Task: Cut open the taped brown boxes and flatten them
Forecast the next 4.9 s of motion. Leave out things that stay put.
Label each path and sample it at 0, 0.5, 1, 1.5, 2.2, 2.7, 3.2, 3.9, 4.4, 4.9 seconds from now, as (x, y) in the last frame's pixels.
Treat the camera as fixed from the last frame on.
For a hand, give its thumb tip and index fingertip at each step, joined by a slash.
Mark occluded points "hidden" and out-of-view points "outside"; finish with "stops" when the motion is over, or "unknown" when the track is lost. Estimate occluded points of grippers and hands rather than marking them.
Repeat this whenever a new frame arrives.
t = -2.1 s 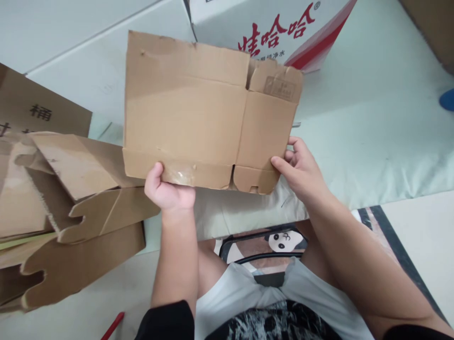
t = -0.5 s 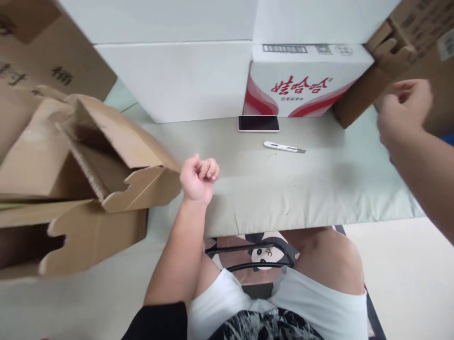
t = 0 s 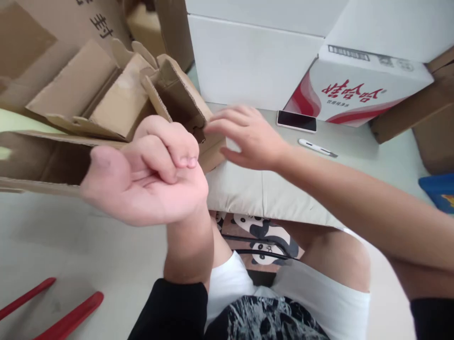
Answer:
small taped brown box: (188, 109) (259, 144) (287, 175) (290, 161) (259, 155) (304, 141) (292, 161) (306, 163) (304, 165) (314, 167)
white utility knife: (316, 148) (316, 148) (316, 148) (316, 148) (316, 148) (316, 148) (316, 148) (316, 148) (310, 151) (420, 160)
left hand: (35, 127)/(167, 185) (209, 111)/(217, 133) (295, 137)/(284, 126) (287, 114)/(275, 111) (239, 114)/(240, 117) unknown
right hand: (222, 143)/(207, 135) (292, 177)/(288, 181) (323, 211)/(312, 227) (323, 171)/(340, 136) (316, 166)/(299, 147) (351, 163)/(334, 137) (325, 155)/(319, 143) (317, 161)/(313, 152) (309, 155)/(305, 150) (390, 139)/(397, 150)

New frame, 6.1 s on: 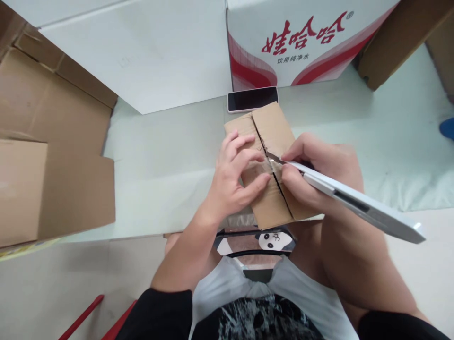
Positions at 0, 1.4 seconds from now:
small taped brown box: (270, 168) (230, 165)
white utility knife: (344, 195) (281, 142)
left hand: (269, 178)/(265, 159) (190, 149)/(195, 154)
right hand: (281, 169)/(290, 172) (288, 149)/(279, 133)

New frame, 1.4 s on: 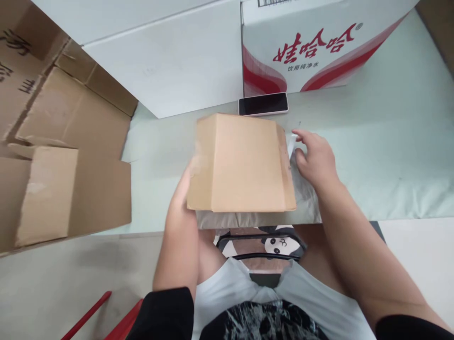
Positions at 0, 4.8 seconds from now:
small taped brown box: (241, 165) (403, 47)
small taped brown box: (64, 196) (86, 214)
left hand: (206, 150)/(209, 155) (35, 208)/(16, 190)
right hand: (298, 152)/(289, 136) (194, 185)/(196, 196)

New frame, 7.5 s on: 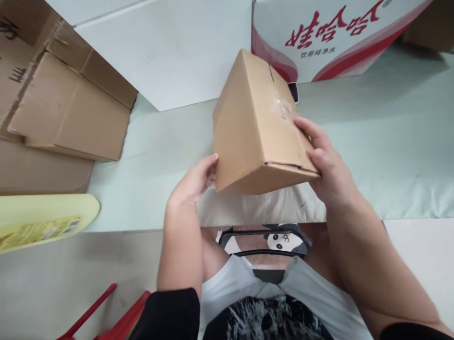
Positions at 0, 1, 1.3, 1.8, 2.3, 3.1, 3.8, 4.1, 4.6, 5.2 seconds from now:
small taped brown box: (261, 127) (239, 152) (265, 161) (261, 161) stops
white utility knife: (292, 136) (318, 138) (329, 161) (323, 185) (316, 188) (312, 191) (307, 192) (318, 193) (304, 188) (304, 187)
left hand: (224, 154)/(230, 165) (237, 167)/(239, 146) (269, 191)/(271, 168) (266, 186)/(258, 163) (266, 186)/(262, 162) (263, 183)/(260, 160) (264, 182)/(254, 159) stops
right hand: (307, 154)/(287, 122) (312, 137)/(298, 125) (333, 139)/(310, 149) (280, 171)/(284, 169) (277, 170)/(282, 171) (273, 174)/(279, 172) (274, 174)/(279, 174) (281, 175)/(284, 177) (270, 169)/(273, 167) (270, 170)/(272, 167)

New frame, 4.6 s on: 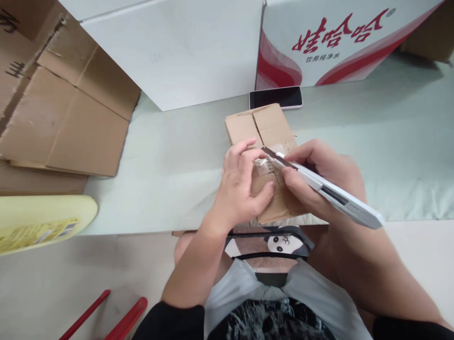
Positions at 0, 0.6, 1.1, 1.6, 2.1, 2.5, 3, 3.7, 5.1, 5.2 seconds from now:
left hand: (273, 183)/(266, 158) (273, 184)/(268, 158) (272, 183)/(270, 162) (271, 183)/(270, 163) (272, 182)/(269, 164) (271, 183)/(269, 164) (271, 182)/(269, 165) (270, 182)/(270, 165) (270, 181)/(266, 167) (269, 181)/(264, 169)
right hand: (282, 170)/(285, 168) (282, 171)/(285, 167) (283, 172)/(286, 172) (285, 175)/(289, 174) (284, 175)/(286, 173) (286, 176)/(287, 173) (287, 176)/(286, 172) (286, 177)/(287, 173) stops

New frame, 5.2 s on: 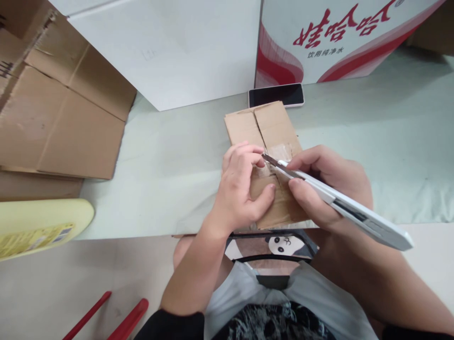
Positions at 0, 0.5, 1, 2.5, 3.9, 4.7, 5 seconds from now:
left hand: (271, 185)/(265, 172) (272, 184)/(267, 167) (272, 184)/(268, 165) (272, 184)/(269, 167) (272, 183)/(275, 161) stops
right hand: (287, 183)/(288, 177) (289, 181)/(290, 179) (289, 181)/(290, 179) (291, 181)/(290, 179) (291, 182)/(304, 174) (290, 179)/(304, 179) (294, 182)/(303, 181)

